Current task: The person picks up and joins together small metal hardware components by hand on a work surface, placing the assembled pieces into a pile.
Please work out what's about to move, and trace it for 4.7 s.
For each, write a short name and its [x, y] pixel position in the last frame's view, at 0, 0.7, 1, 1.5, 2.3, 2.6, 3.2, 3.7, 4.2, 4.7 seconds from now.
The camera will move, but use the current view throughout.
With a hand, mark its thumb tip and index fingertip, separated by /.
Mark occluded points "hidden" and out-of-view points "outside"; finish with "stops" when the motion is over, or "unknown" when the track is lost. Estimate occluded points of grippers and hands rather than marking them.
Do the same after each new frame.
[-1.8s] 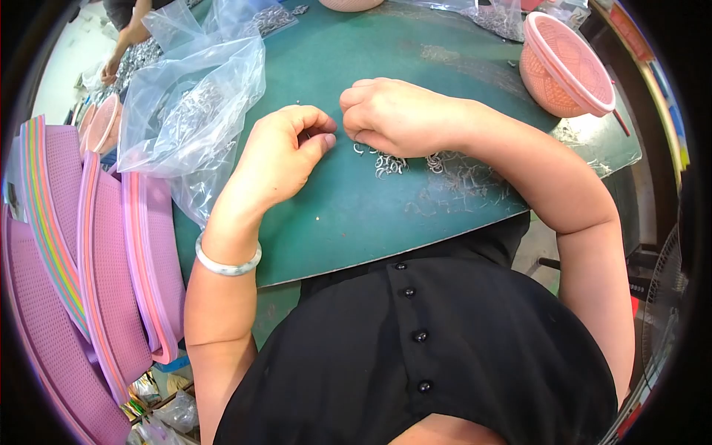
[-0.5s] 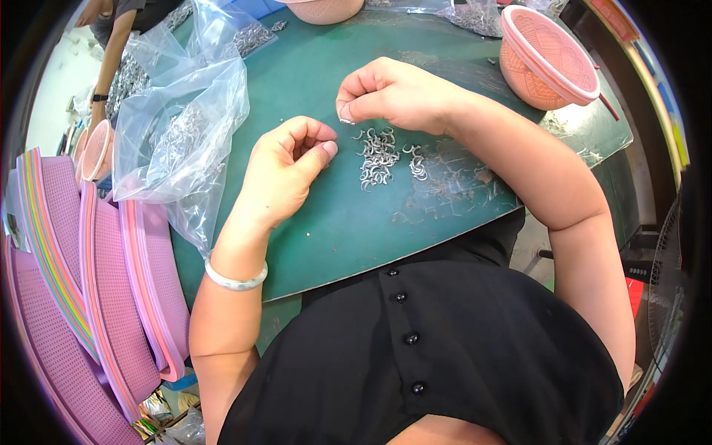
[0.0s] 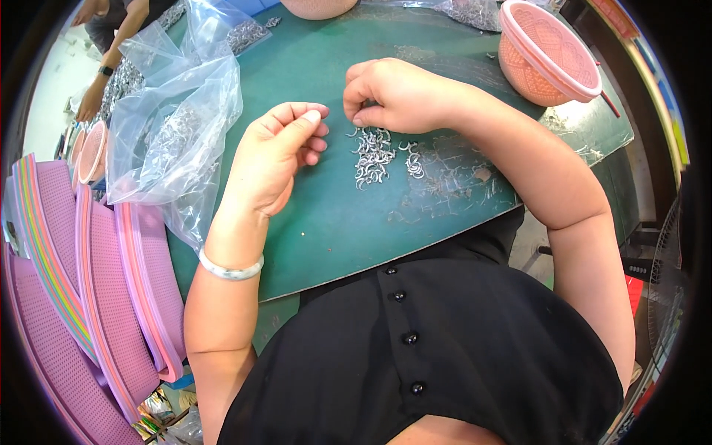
linked bunch of small silver metal hooks: hidden [350, 141] [330, 128] [319, 120] [323, 118] [320, 127] [324, 153] [325, 154] [326, 142] [317, 133]
small curved silver metal hook: hidden hidden hidden hidden hidden hidden [365, 123] [343, 123] [334, 120] hidden
left hand: [315, 113]/[325, 115] [341, 139]/[338, 136] [326, 125]/[327, 131] [308, 114]/[316, 116] [306, 107]/[320, 113] [304, 119]/[309, 117] [330, 124]/[342, 119] [330, 123]/[342, 124] [322, 109]/[334, 128] [311, 110]/[324, 126]
right hand: [358, 117]/[359, 113] [373, 122]/[369, 116] [374, 123]/[370, 119] [363, 112]/[362, 104] [344, 110]/[336, 100] [389, 125]/[381, 115] [377, 120]/[380, 114] [352, 116]/[355, 114] [345, 115]/[348, 117] [351, 110]/[347, 112]

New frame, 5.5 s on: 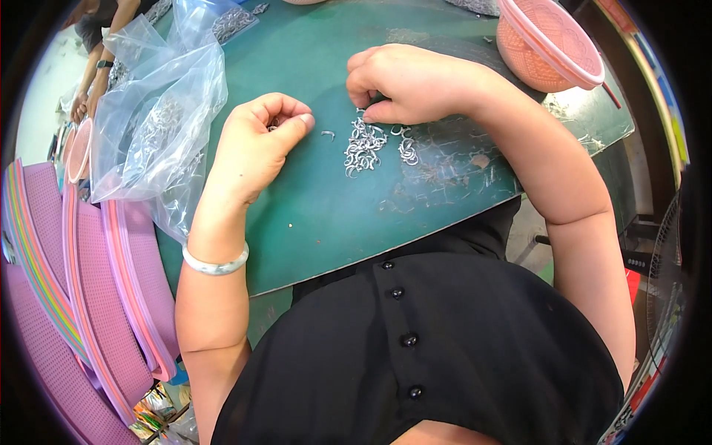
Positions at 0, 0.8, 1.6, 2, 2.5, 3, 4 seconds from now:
linked bunch of small silver metal hooks: [273, 127] [316, 105] [305, 113] [292, 125] [297, 128] [292, 118] [297, 110]
small curved silver metal hook: [360, 111] [339, 102] [316, 98] [317, 92] hidden hidden hidden
left hand: [309, 119]/[308, 118] [308, 99]/[315, 111] [304, 93]/[310, 105] [295, 90]/[314, 102] [300, 89]/[313, 102] [277, 92]/[291, 97] unknown
right hand: [375, 114]/[376, 102] [346, 94]/[349, 96] [333, 90]/[327, 89] [330, 85]/[326, 89] [326, 91]/[323, 89] [366, 105]/[365, 101] [335, 94]/[332, 88]

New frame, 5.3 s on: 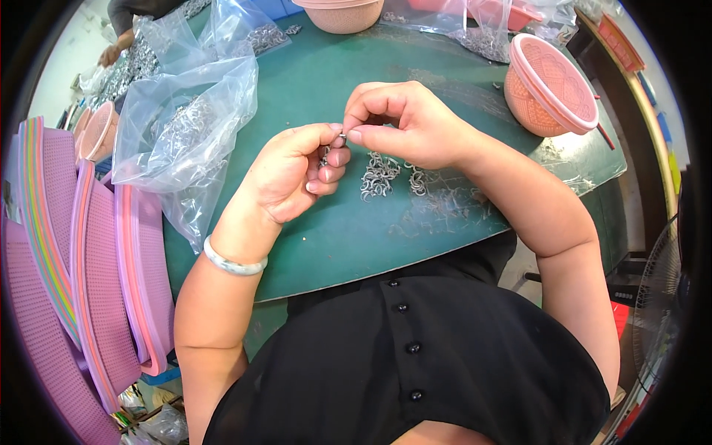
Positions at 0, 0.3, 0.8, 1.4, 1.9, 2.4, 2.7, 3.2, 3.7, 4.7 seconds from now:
linked bunch of small silver metal hooks: [325, 155] [325, 157] [329, 154] [330, 153] [278, 112] [147, 102] hidden hidden hidden hidden
left hand: [334, 125]/[335, 142] [335, 127]/[334, 145] [339, 116]/[345, 137] [337, 116]/[343, 138] [262, 90]/[276, 95] [151, 73]/[161, 69] [190, 81]/[187, 75] [366, 188]/[353, 177] [336, 168]/[336, 169] [315, 134]/[334, 130]
right hand: [358, 135]/[353, 132] [355, 140]/[350, 139] [352, 122]/[349, 127] [355, 118]/[349, 127] [369, 136]/[369, 132] [385, 172]/[375, 161] [390, 154]/[382, 148] [391, 161]/[383, 152] [376, 162]/[371, 154] [360, 175]/[358, 169]

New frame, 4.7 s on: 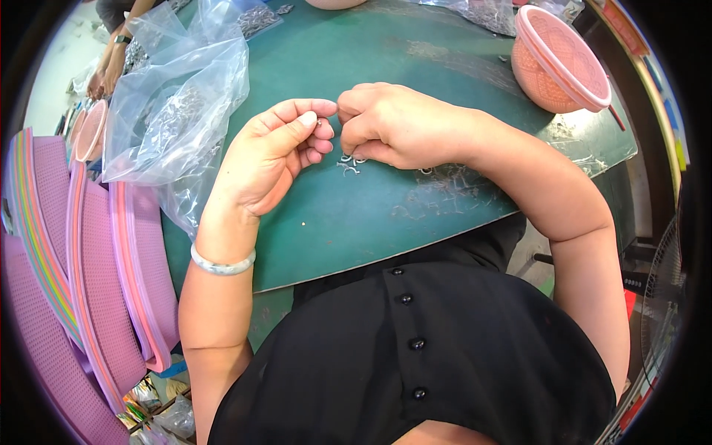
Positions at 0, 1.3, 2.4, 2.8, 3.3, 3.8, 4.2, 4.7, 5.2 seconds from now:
linked bunch of small silver metal hooks: [319, 122] [331, 132] [312, 130] [311, 137] [319, 143] [318, 135] [321, 146] [319, 122] [319, 150]
small curved silver metal hook: hidden hidden [357, 136] [355, 135] [340, 122] hidden hidden hidden hidden
small curved silver metal hook: hidden hidden hidden hidden [366, 135] [361, 131] [332, 116] hidden hidden
small curved silver metal hook: hidden hidden hidden [354, 144] [354, 144] [354, 144] [354, 144] [350, 136] [337, 118]
left hand: [309, 113]/[330, 107] [321, 123]/[342, 112] [303, 116]/[320, 109] [315, 119]/[326, 115] [324, 117]/[332, 125] [313, 121]/[319, 116] [331, 122]/[333, 124] [323, 125]/[319, 119] [326, 117]/[331, 126]
right hand: [360, 155]/[358, 149] [351, 109]/[353, 112] [371, 139]/[374, 128] [372, 135]/[371, 127] [362, 125]/[357, 115] [370, 124]/[367, 120] [356, 116]/[349, 102] [363, 133]/[362, 125] [354, 118]/[355, 112]

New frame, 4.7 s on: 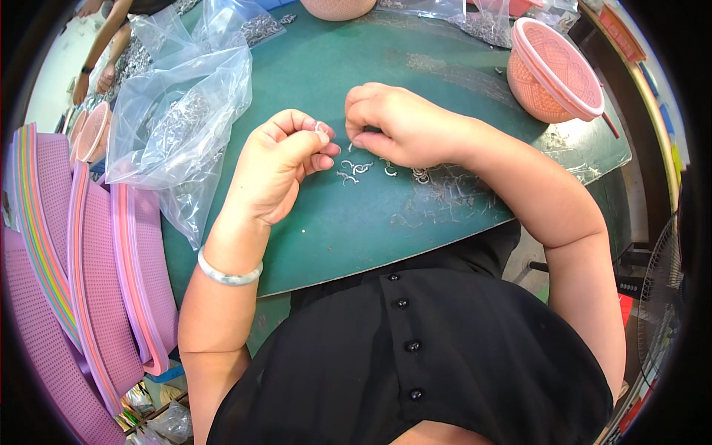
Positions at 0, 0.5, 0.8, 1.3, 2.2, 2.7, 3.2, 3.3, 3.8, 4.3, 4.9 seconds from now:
linked bunch of small silver metal hooks: [320, 131] [320, 159] [312, 144] [325, 166] [309, 140] [317, 158] [319, 165] [319, 164] [338, 137] [339, 136] hidden
small curved silver metal hook: [350, 146] [339, 128] hidden hidden hidden hidden hidden hidden hidden hidden hidden
small curved silver metal hook: [367, 166] [367, 166] [366, 166] [345, 139] hidden hidden hidden hidden hidden hidden hidden
small curved silver metal hook: [358, 169] [358, 169] [358, 169] [358, 169] [357, 168] [350, 148] [347, 132] [346, 132] [345, 131] [343, 134] hidden
left hand: [325, 135]/[320, 129] [327, 127]/[333, 136] [308, 122]/[311, 127] [336, 132]/[341, 139] [305, 120]/[310, 122] [325, 135]/[335, 132] [337, 135]/[340, 141] [334, 133]/[337, 139] [339, 137]/[335, 140] [339, 140]/[335, 141] [339, 130]/[335, 140]
right hand: [363, 143]/[362, 136] [355, 128]/[356, 122] [378, 164]/[377, 157] [357, 140]/[355, 129] [372, 164]/[369, 157] [368, 144]/[369, 137] [359, 134]/[354, 127] stops

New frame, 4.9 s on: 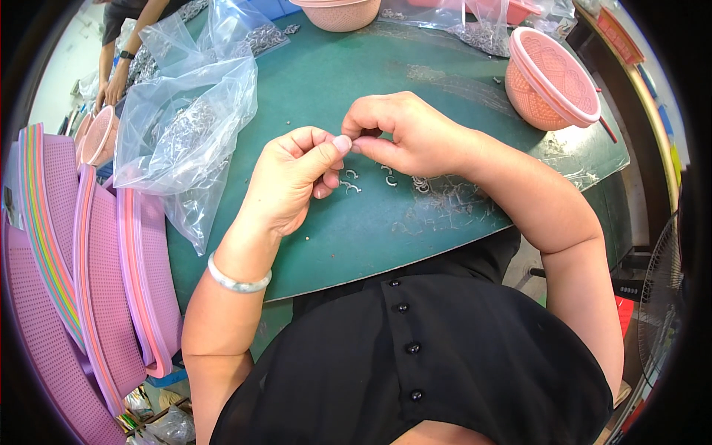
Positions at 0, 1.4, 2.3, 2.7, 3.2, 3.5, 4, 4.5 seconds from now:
linked bunch of small silver metal hooks: hidden [327, 165] [325, 161] [303, 144] [321, 174] [315, 163] [317, 155] [317, 155]
small curved silver metal hook: [352, 172] [352, 172] [352, 172] [350, 172] [341, 146] hidden hidden hidden
left hand: [342, 140]/[338, 150] [327, 135]/[337, 133] [320, 127]/[333, 133] [292, 125]/[300, 125] [331, 136]/[338, 148] [319, 127]/[330, 135] [316, 122]/[327, 130] [314, 124]/[327, 126]
right hand: [361, 146]/[354, 136] [360, 126]/[343, 101] [357, 136]/[350, 127] [364, 175]/[362, 167] [358, 149]/[357, 141] [356, 178]/[360, 158] [360, 167]/[363, 161] [370, 171]/[367, 167]

